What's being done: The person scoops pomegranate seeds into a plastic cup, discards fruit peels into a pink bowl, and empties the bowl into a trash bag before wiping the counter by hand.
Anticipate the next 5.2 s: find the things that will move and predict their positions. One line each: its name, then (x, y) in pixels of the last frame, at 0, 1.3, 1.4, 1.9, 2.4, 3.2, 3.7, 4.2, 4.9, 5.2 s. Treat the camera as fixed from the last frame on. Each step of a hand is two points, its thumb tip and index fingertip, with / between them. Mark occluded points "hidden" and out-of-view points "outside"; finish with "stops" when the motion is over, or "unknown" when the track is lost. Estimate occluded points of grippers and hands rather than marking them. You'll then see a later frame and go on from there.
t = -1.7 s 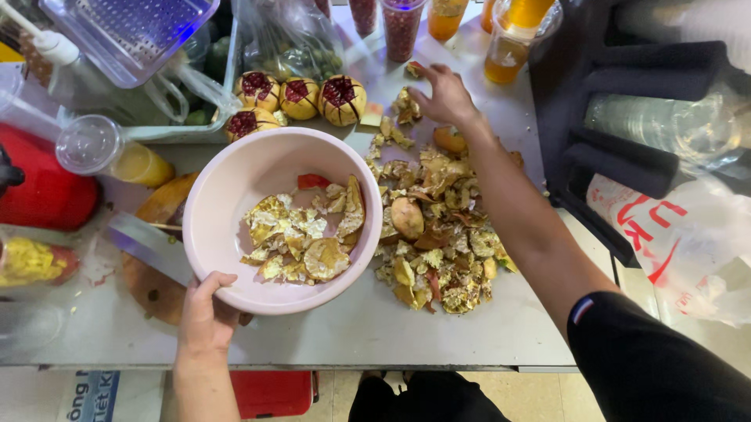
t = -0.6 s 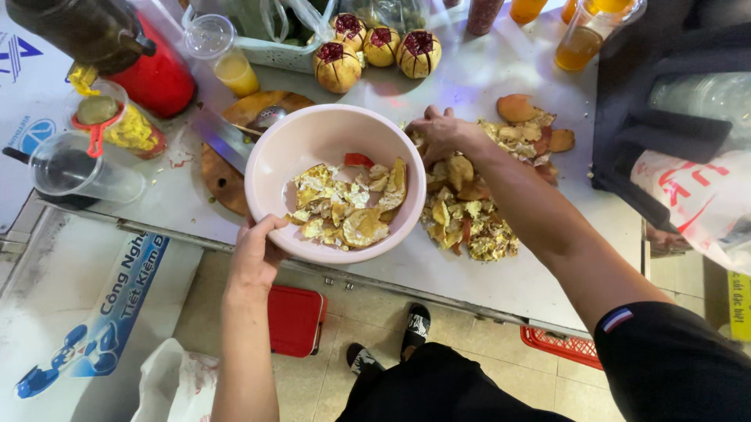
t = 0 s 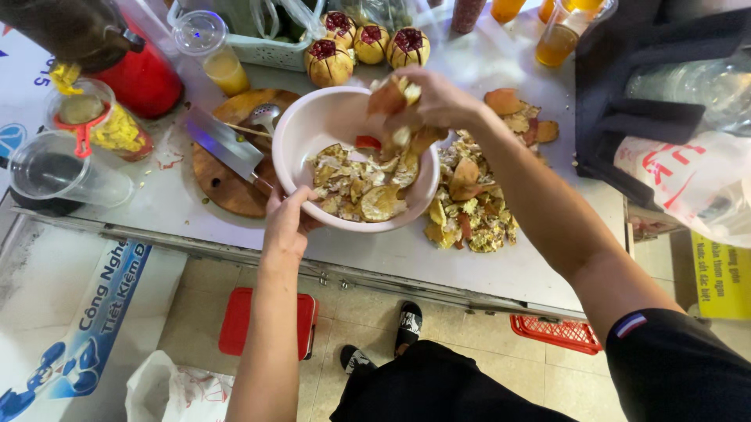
pink plastic bowl: (356, 158) (329, 166) (345, 167) (377, 172) (378, 157) (335, 174) (341, 166) (387, 163) (323, 169) (322, 171)
pile of pomegranate peels: (475, 188) (477, 189) (482, 188) (485, 201) (491, 204) (470, 203) (473, 204) (471, 237) (449, 181) (443, 176)
left hand: (309, 194)/(299, 171) (287, 210)/(277, 188) (299, 207)/(290, 183) (331, 206)/(323, 186) (340, 193)/(324, 159) (291, 215)/(279, 188) (298, 209)/(280, 173) (336, 197)/(320, 167) (280, 216)/(267, 188) (280, 216)/(266, 188)
right hand: (396, 131)/(382, 93) (435, 155)/(428, 141) (460, 133)/(467, 101) (469, 174)/(464, 129) (466, 136)/(459, 113) (448, 211)/(455, 158) (478, 171)/(484, 128) (375, 170)/(369, 101) (408, 225)/(431, 191) (431, 203)/(448, 177)

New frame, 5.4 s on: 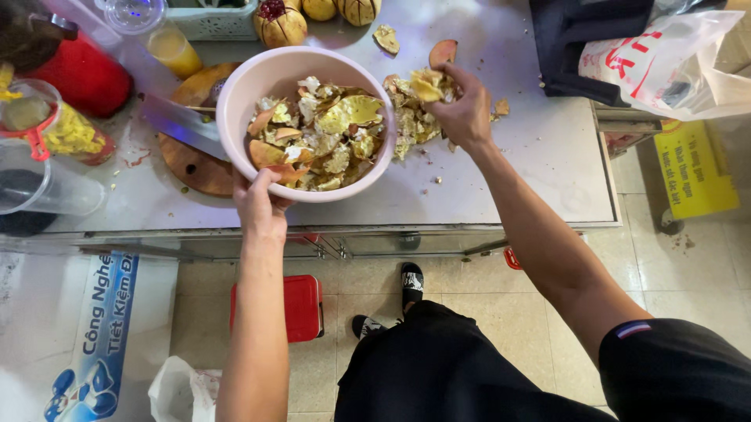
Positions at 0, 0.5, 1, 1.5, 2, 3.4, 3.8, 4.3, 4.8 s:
pink plastic bowl: (306, 123) (325, 122) (280, 132) (290, 130) (343, 110) (299, 122) (297, 128) (328, 126) (322, 126)
pile of pomegranate peels: (420, 105) (445, 102) (411, 113) (415, 119) (346, 111) (310, 124) (304, 132) (332, 133) (327, 131)
left hand: (276, 176)/(252, 150) (288, 176)/(265, 150) (252, 194)/(227, 169) (263, 186)/(239, 165) (307, 165)/(288, 144) (270, 185)/(250, 165) (265, 190)/(245, 170) (296, 182)/(270, 156) (283, 188)/(264, 163)
right hand: (418, 100)/(427, 72) (354, 95)/(356, 59) (370, 129)/(384, 85) (403, 107)/(406, 90) (329, 129)/(312, 96) (404, 164)/(422, 107) (382, 146)/(384, 130) (366, 77)/(363, 67) (420, 46)/(402, 51)

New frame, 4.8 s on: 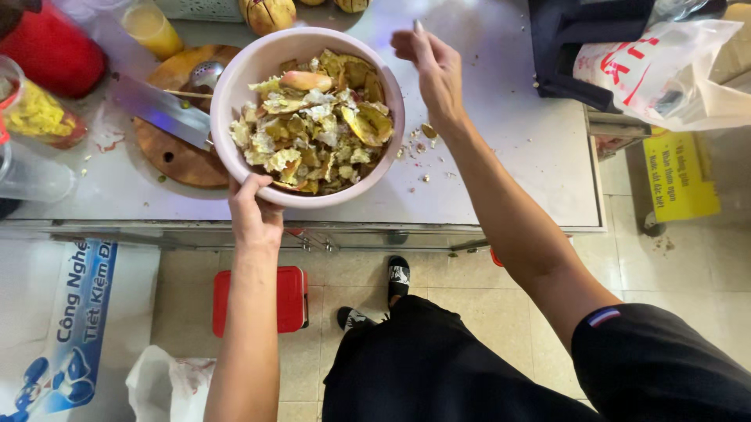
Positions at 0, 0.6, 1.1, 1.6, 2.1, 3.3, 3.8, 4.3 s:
pink plastic bowl: (307, 117) (222, 179) (253, 208) (302, 300) (353, 302) (391, 298) (374, 308) outside
pile of pomegranate peels: (312, 123) (230, 192) (273, 220) (321, 296) (364, 304) (400, 322) (383, 341) outside
left hand: (264, 181)/(246, 153) (189, 257)/(171, 230) (225, 289)/(207, 264) (303, 377)/(274, 355) (335, 371)/(318, 352) (336, 326)/(335, 313) (324, 351)/(317, 334) outside
right hand: (412, 38)/(394, 42) (476, 133)/(516, 123) (401, 101)/(413, 77) (372, 104)/(381, 71) (320, 126)/(303, 117) (380, 272)/(358, 271) (343, 322)/(321, 307) outside

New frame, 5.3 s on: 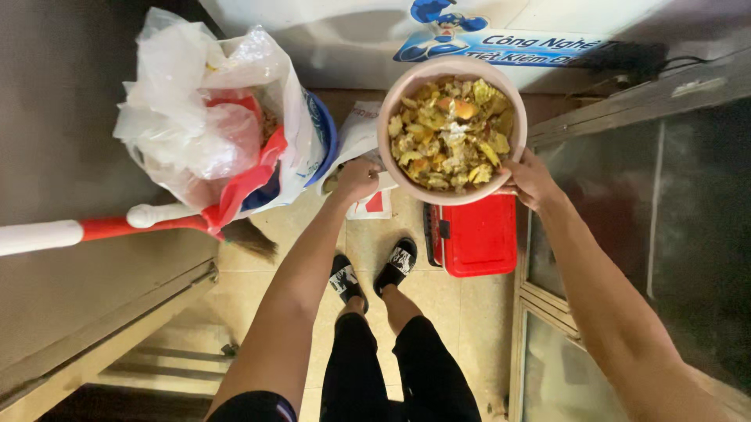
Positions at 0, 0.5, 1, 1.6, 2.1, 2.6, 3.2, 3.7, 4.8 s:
pink plastic bowl: (452, 130) (414, 162) (393, 132) (379, 131) (418, 137) (432, 178) (416, 191) (437, 190) outside
pile of pomegranate peels: (451, 134) (411, 156) (388, 128) (353, 154) (355, 189) (355, 189) (355, 189) (355, 189) hidden
white trash bag with red print: (361, 147) (353, 149) (358, 154) (381, 147) (359, 163) (351, 182) stops
left hand: (373, 172)/(375, 169) (354, 129)/(344, 96) (343, 171)/(343, 162) (339, 183)/(321, 149) (337, 186)/(332, 158) (383, 139)/(382, 126) (437, 173)/(442, 168) (451, 188)/(454, 183) (677, 204)/(703, 182)
right hand: (499, 164)/(498, 152) (461, 166)/(458, 155) (429, 147)/(434, 118) (401, 160)/(381, 129) (451, 173)/(471, 132) (477, 216)/(489, 194) (467, 230)/(475, 207) (484, 239)/(494, 218) outside

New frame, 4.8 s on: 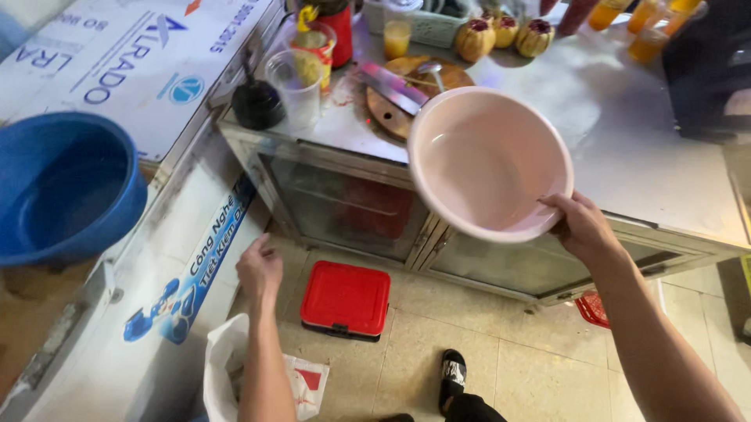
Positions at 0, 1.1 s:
pink plastic bowl: (490, 164) (623, 105)
left hand: (276, 252)/(268, 235) (624, 76)/(617, 85)
right hand: (545, 199)/(541, 192) (665, 73)/(644, 69)

